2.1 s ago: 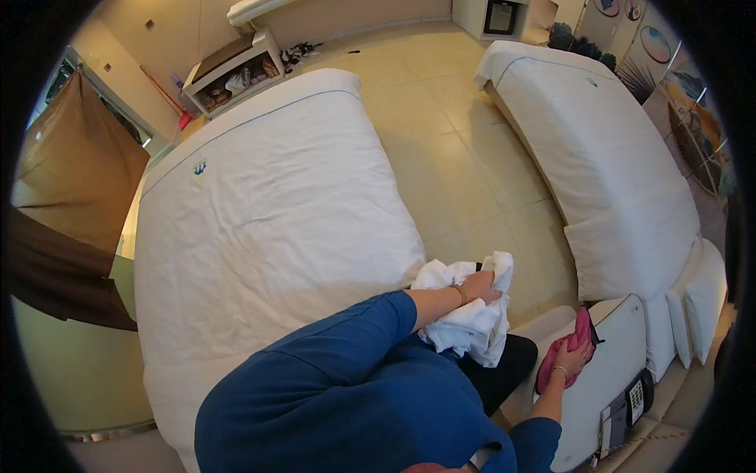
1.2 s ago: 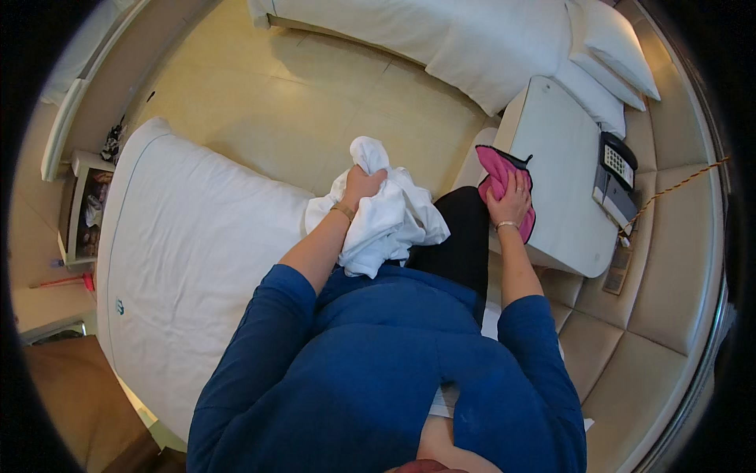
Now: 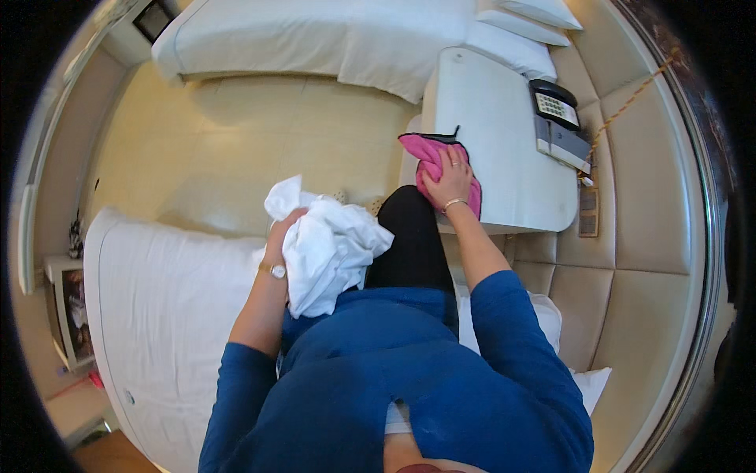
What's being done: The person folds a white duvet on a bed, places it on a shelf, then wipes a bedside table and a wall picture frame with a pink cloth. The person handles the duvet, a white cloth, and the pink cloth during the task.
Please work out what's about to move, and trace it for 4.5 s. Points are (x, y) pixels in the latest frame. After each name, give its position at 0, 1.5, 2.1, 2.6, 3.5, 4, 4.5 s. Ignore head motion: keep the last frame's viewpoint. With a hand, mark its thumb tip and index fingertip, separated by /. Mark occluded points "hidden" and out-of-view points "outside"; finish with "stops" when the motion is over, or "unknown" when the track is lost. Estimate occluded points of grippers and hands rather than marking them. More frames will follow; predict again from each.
pink cloth with black trim: (442, 169) (472, 191) (553, 208) (525, 237) (631, 327) (684, 350) (690, 205)
crumpled white cloth: (324, 245) (322, 244) (322, 244) (328, 217) (447, 103) (511, 110) (554, 140)
left hand: (306, 212)/(313, 213) (309, 213)/(315, 213) (305, 220)/(313, 221) (319, 189)/(325, 199) (463, 88)/(458, 99) (524, 102)/(514, 106) (566, 138)/(555, 138)
right hand: (426, 173)/(442, 150) (462, 192)/(480, 177) (550, 199)/(565, 201) (534, 230)/(543, 249) (646, 337)/(636, 343) (686, 321)/(689, 348) (687, 193)/(694, 189)

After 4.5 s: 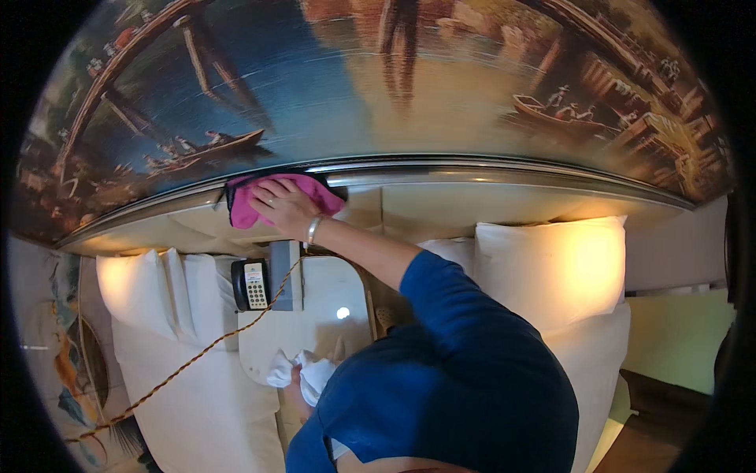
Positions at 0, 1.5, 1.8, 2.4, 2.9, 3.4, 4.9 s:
pink cloth with black trim: (281, 199) (214, 215) (224, 201) (482, 172) (456, 174) (273, 234) (411, 285)
crumpled white cloth: (307, 374) (312, 396) (305, 398) (293, 385) hidden hidden (303, 388)
left hand: (301, 365)/(302, 365) (303, 403)/(307, 402) (296, 400)/(301, 396) (292, 384)/(293, 379) unknown
right hand: (272, 215)/(260, 198) (199, 228)/(189, 218) (216, 211)/(202, 201) (489, 178)/(493, 148) (437, 169)/(473, 182) (289, 239)/(273, 224) (405, 290)/(411, 277)

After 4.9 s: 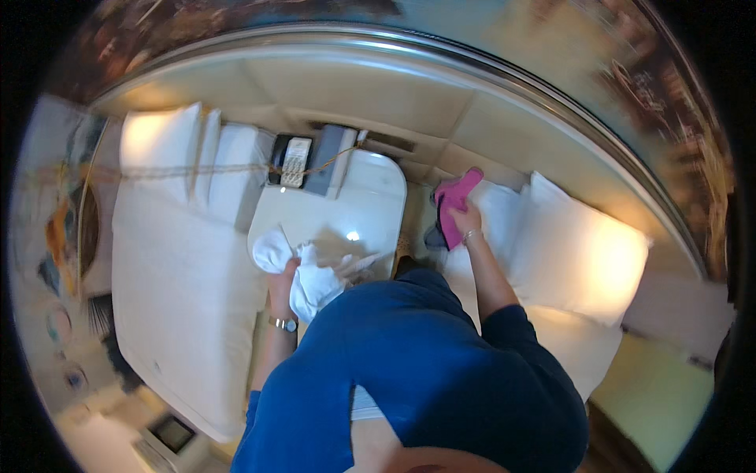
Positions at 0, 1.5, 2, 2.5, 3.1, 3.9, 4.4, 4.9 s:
pink cloth with black trim: (452, 207) (357, 259) (278, 305) (248, 337) (227, 398) (226, 447) outside outside
crumpled white cloth: (312, 272) (293, 381) (280, 426) (271, 456) outside outside outside outside
left hand: (296, 262)/(293, 255) (283, 387)/(283, 386) (285, 428)/(285, 428) (272, 459)/(275, 458) outside outside outside outside
right hand: (446, 209)/(455, 200) (350, 269)/(355, 259) (275, 316)/(278, 307) (247, 350)/(244, 343) (225, 405)/(223, 400) (228, 454)/(226, 450) outside outside

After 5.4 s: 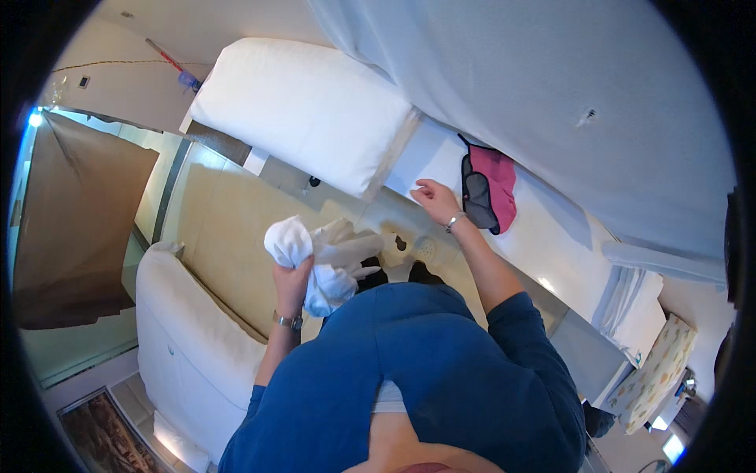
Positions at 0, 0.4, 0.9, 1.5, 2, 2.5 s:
crumpled white cloth: (321, 260) (302, 235) (266, 223) (271, 207) (276, 200) (250, 204)
folded white duvet: (305, 115) (305, 115) (297, 111) (297, 110) (291, 106) (304, 114)
left hand: (309, 255)/(302, 243) (278, 216)/(280, 210) (251, 209)/(250, 200) (258, 192)/(261, 183) (267, 183)/(269, 174) (231, 187)/(232, 182)
right hand: (414, 191)/(418, 183) (372, 182)/(373, 188) (364, 162)/(367, 169) (368, 172)/(380, 175) (371, 152)/(381, 155) (394, 169)/(401, 170)

